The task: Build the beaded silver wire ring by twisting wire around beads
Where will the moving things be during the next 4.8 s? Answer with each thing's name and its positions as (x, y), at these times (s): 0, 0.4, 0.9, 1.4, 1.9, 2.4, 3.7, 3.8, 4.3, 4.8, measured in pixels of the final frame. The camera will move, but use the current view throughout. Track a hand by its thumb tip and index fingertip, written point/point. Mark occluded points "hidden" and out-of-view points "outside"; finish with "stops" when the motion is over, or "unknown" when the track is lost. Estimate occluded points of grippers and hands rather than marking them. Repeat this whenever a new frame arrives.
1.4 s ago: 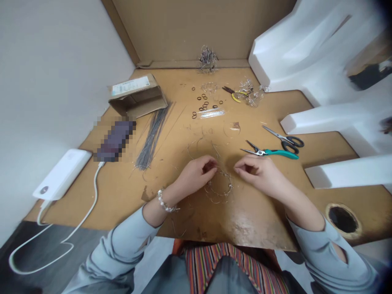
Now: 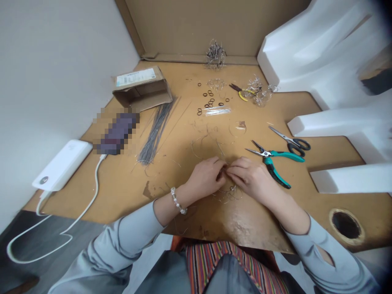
left hand: (221, 174)/(225, 169) (227, 175)/(229, 161) (229, 176)/(234, 164) (220, 168)/(224, 167) (221, 172)/(224, 171) (221, 170)/(229, 169) (222, 169)/(233, 168) (221, 169)/(232, 168) (223, 173)/(226, 175) (223, 176)/(223, 179)
right hand: (231, 173)/(227, 177) (236, 170)/(234, 172) (230, 172)/(227, 174) (236, 195)/(242, 192) (238, 184)/(240, 178) (244, 179)/(237, 175) (235, 173)/(232, 175) (237, 173)/(233, 175) (238, 175)/(234, 178) (237, 177)/(234, 179)

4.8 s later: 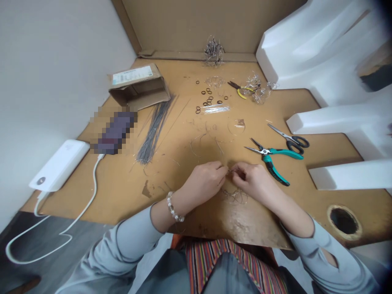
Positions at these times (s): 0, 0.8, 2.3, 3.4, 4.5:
beaded silver wire ring: (232, 188) (230, 185) (232, 182) (235, 180) (223, 181)
left hand: (222, 174)/(222, 177) (227, 165)/(227, 167) (223, 167)/(229, 166) (227, 170)/(228, 156) (222, 155)/(229, 164)
right hand: (236, 175)/(233, 177) (236, 174)/(228, 174) (236, 170)/(234, 173) (236, 165)/(231, 166) (237, 172)/(235, 172)

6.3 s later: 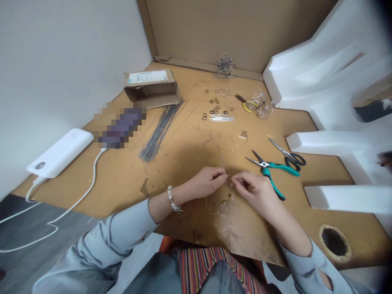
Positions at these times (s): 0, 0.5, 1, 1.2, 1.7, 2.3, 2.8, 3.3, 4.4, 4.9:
beaded silver wire ring: (220, 197) (219, 201) (225, 198) (224, 193) (227, 195) (232, 191) (231, 184) (231, 184) (232, 188) (231, 188)
left hand: (226, 177)/(220, 185) (226, 179)/(221, 187) (231, 180)/(229, 186) (230, 177)/(226, 182) (230, 175)/(225, 180) (231, 173)/(230, 180) (225, 163)/(225, 168) (224, 164)/(226, 168) (231, 172)/(227, 169) (231, 173)/(228, 171)
right hand: (235, 181)/(233, 185) (232, 187)/(231, 195) (237, 176)/(237, 178) (241, 172)/(238, 171) (240, 177)/(237, 177) (242, 175)/(239, 175) (246, 170)/(243, 170) (246, 170)/(243, 170) (244, 172)/(242, 172) (243, 172)/(239, 173)

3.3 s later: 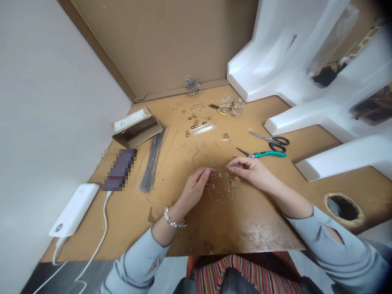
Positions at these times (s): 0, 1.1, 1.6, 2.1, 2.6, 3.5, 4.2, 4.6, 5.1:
beaded silver wire ring: (222, 186) (224, 189) (223, 190) (223, 194) (223, 194) (222, 191) (224, 191) (223, 190) (217, 195)
left hand: (209, 170)/(215, 172) (217, 175)/(216, 173) (218, 176)/(218, 175) (221, 179)/(220, 178) (220, 179)/(220, 178) (216, 177)/(215, 174) (217, 178)/(216, 174) (216, 178)/(216, 175) (214, 174)/(217, 183)
right hand: (228, 169)/(229, 170) (229, 171)/(229, 172) (228, 172)/(227, 173) (227, 174)/(225, 175) (226, 174)/(225, 175) (227, 173)/(226, 173) (226, 173)/(225, 173) (227, 173)/(226, 173) (225, 178)/(225, 179)

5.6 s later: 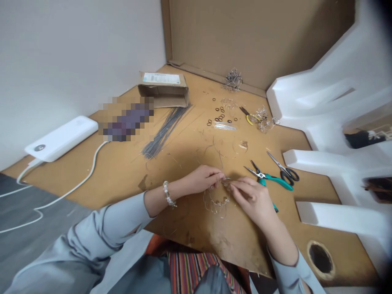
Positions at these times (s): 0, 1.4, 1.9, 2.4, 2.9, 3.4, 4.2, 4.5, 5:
beaded silver wire ring: (217, 198) (218, 201) (225, 199) (225, 196) (226, 200) stops
left hand: (224, 176)/(223, 185) (226, 180)/(224, 189) (227, 188)/(237, 183) (224, 179)/(226, 181) (223, 184)/(226, 187) (220, 186)/(219, 192) (224, 182)/(225, 185) stops
right hand: (233, 186)/(228, 187) (231, 190)/(227, 196) (231, 185)/(229, 187) (226, 192)/(226, 184) (232, 190)/(231, 189) (231, 189)/(231, 189) (233, 187)/(230, 190) (233, 184)/(229, 189) (230, 190)/(225, 188)

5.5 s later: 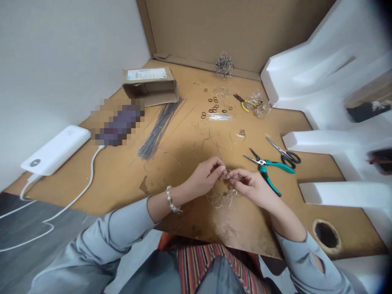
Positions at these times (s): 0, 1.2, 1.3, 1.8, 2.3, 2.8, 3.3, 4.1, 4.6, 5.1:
beaded silver wire ring: (222, 190) (219, 197) (220, 196) (222, 195) (218, 186) (215, 176) (213, 174) (215, 176) stops
green-handled needle-nose pliers: (267, 167) (266, 168) (267, 166) (268, 166) (271, 159) (253, 167) (253, 167) (254, 173) (256, 175) (257, 174)
left hand: (225, 167)/(222, 173) (223, 169)/(221, 174) (223, 168)/(221, 174) (224, 165)/(220, 171) (219, 162)/(219, 167) (216, 158)/(216, 163) (218, 153)/(215, 159) (219, 156)/(216, 162) (218, 157)/(216, 163) (220, 159)/(216, 165)
right hand: (230, 182)/(227, 182) (271, 187)/(271, 167) (274, 187)/(271, 164) (273, 179)/(272, 162) (279, 168)/(277, 160) (268, 170)/(258, 163) (266, 171)/(257, 163) (270, 182)/(261, 173) (275, 185)/(264, 176) (276, 185)/(265, 176)

